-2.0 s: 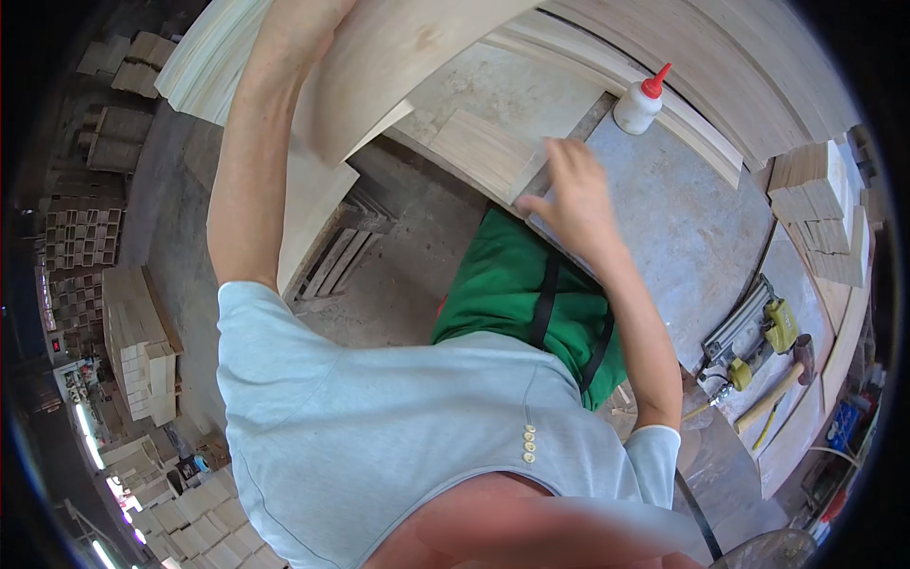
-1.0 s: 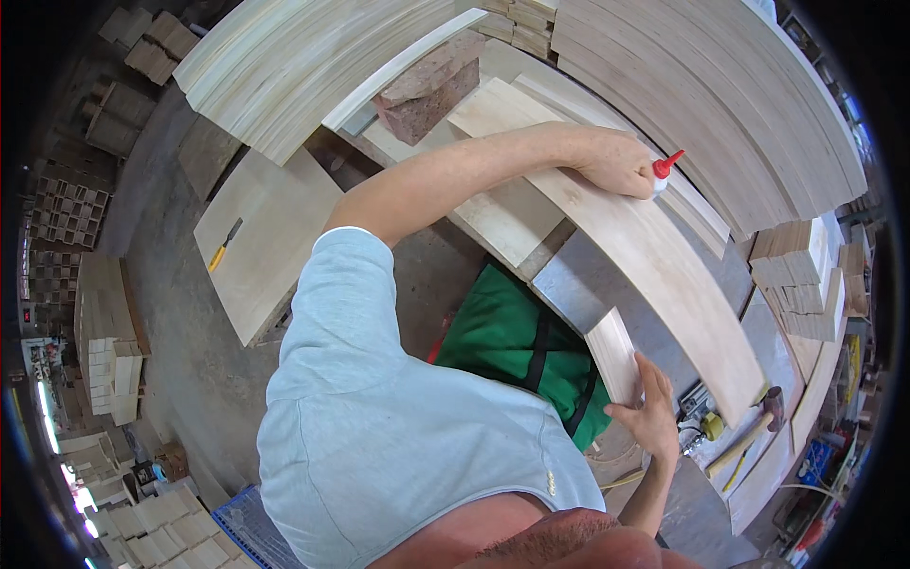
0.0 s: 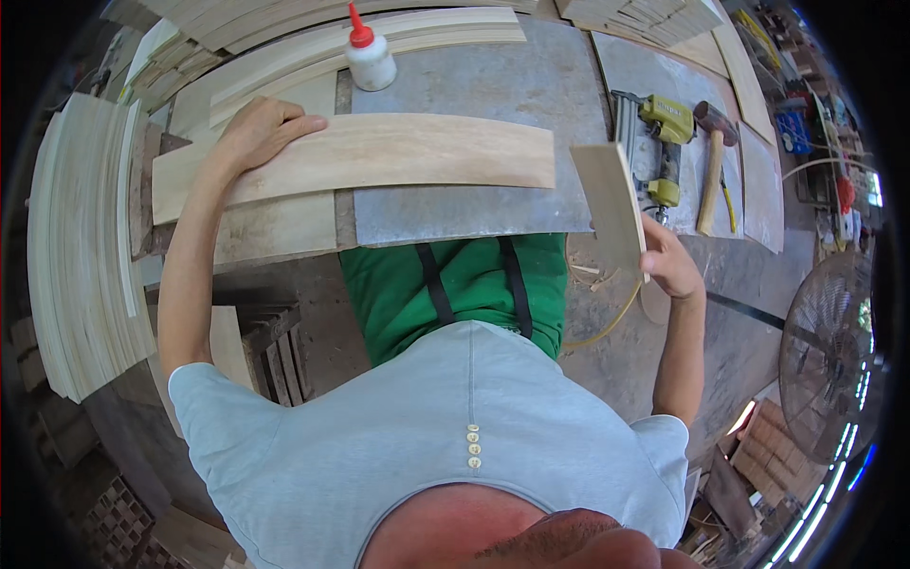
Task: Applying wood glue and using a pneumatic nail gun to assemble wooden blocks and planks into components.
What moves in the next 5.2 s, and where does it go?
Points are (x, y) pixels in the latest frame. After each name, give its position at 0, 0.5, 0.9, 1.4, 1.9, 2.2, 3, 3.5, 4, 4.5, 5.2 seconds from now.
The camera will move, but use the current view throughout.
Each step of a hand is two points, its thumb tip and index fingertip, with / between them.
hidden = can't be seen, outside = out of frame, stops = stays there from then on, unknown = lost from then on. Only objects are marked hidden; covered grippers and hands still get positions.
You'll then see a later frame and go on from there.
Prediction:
long wooden plank with end piece: (363, 151) (342, 151) (375, 142) (375, 142) (329, 146) (335, 146) (355, 120) (362, 109) (361, 109) (370, 112) (404, 107)
short wooden block: (609, 206) (605, 185) (577, 194) (623, 195) (627, 194) (631, 192) (573, 144) (571, 146) (573, 145) (570, 145) (568, 157)
left hand: (318, 122)/(291, 139) (398, 162)/(386, 110) (525, 211)/(592, 157) (586, 245)/(606, 150) (520, 199)/(543, 124) (493, 189)/(515, 135) (450, 176)/(506, 93) (459, 171)/(504, 93) (459, 170)/(501, 92) (491, 168)/(534, 88) (542, 165)/(581, 129)
right hand: (635, 272)/(607, 215) (649, 210)/(595, 188) (614, 191)/(560, 191) (613, 258)/(654, 141) (634, 217)/(657, 144) (632, 213)/(659, 145) (555, 190)/(568, 98) (546, 186)/(562, 95) stops

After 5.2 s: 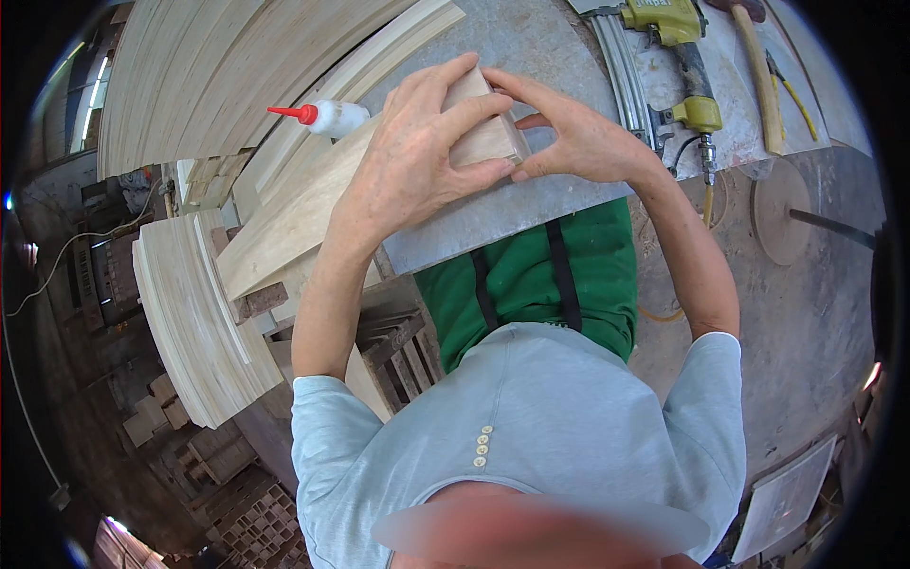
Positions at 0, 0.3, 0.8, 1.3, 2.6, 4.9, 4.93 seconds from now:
long wooden plank with end piece: (327, 185) (327, 188) (329, 188) (332, 184) (330, 184) (311, 213) (310, 215)
green pneumatic nail gun: (668, 64) (668, 64) (668, 64) (668, 64) (668, 64) (674, 114) (670, 114)
left hand: (491, 161)/(506, 102) (491, 161)/(507, 104) (492, 168)/(508, 109) (502, 176)/(487, 71) (490, 175)/(490, 79) (529, 149)/(508, 81) (531, 149)/(506, 85)
right hand: (517, 173)/(486, 71) (517, 173)/(487, 73) (516, 174)/(488, 74) (519, 174)/(487, 74) (480, 79)/(464, 91) (643, 190)/(673, 156) (643, 189)/(673, 156)

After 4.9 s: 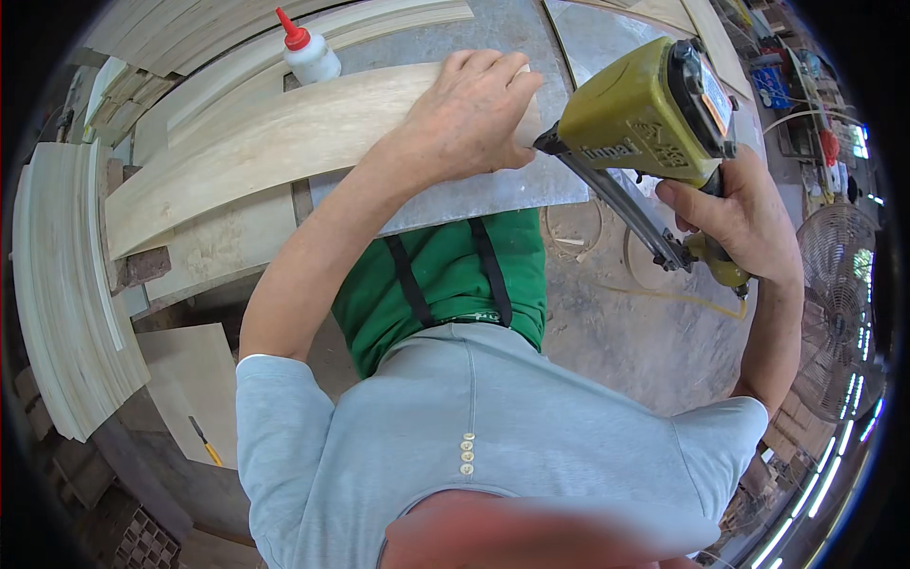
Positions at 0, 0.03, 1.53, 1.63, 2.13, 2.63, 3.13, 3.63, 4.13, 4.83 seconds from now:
long wooden plank with end piece: (306, 131) (303, 133) (322, 134) (337, 125) (359, 121) (376, 113) (373, 118) (361, 123) (353, 120) (316, 146)
short wooden block: hidden hidden (509, 155) (509, 126) (503, 125) (510, 127) (514, 124) (515, 127) (518, 127) (502, 165)
green pneumatic nail gun: (661, 149) (657, 148) (654, 128) (648, 123) (626, 114) (611, 111) (610, 104) (621, 103) (624, 101) (639, 68)
left hand: (519, 144)/(530, 84) (521, 144)/(528, 86) (499, 77)/(484, 75) (495, 74)/(487, 70) (484, 79)/(477, 69) (488, 80)/(483, 69) (501, 80)/(498, 74) (502, 85)/(503, 81) (510, 84)/(510, 84) (496, 84)/(493, 71)
right hand: (662, 187)/(667, 174) (660, 187)/(666, 174) (668, 142)/(665, 138) (661, 140)/(662, 139) (650, 136)/(644, 126) (635, 134)/(627, 120) (632, 125)/(623, 113) (641, 124)/(633, 120) (643, 120)/(638, 120) (655, 92)/(653, 87)

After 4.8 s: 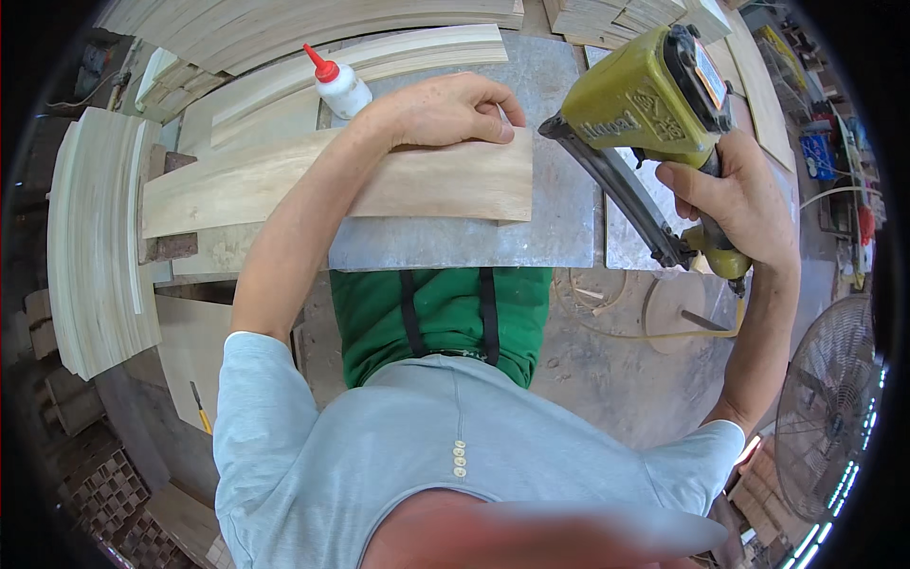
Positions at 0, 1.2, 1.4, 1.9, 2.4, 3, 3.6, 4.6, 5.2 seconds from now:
long wooden plank with end piece: (334, 178) (335, 180) (335, 180) (339, 176) (339, 175) (309, 173) (289, 170) (317, 138) (195, 159)
short wooden block: (506, 222) (498, 223) (502, 222) (505, 223) (508, 223) (498, 219) (467, 225) (540, 191) (404, 255)
green pneumatic nail gun: (657, 139) (629, 124) (633, 124) (639, 157) (645, 156) (677, 153) (639, 155) (635, 182) (635, 182)
left hand: (511, 140)/(514, 125) (515, 137)/(501, 128) (512, 134)/(499, 126) (515, 136)/(502, 126) (514, 133)/(504, 123) (377, 220)/(384, 126) (300, 190)/(308, 147) (224, 189)/(229, 151) (173, 163)/(182, 143)
right hand: (663, 172)/(667, 163) (648, 160)/(656, 141) (651, 159)/(662, 142) (660, 201)/(659, 176) (667, 197)/(670, 168) (674, 166)/(683, 145) (634, 171)/(657, 138) (536, 224)/(550, 165) (508, 248)/(506, 180)

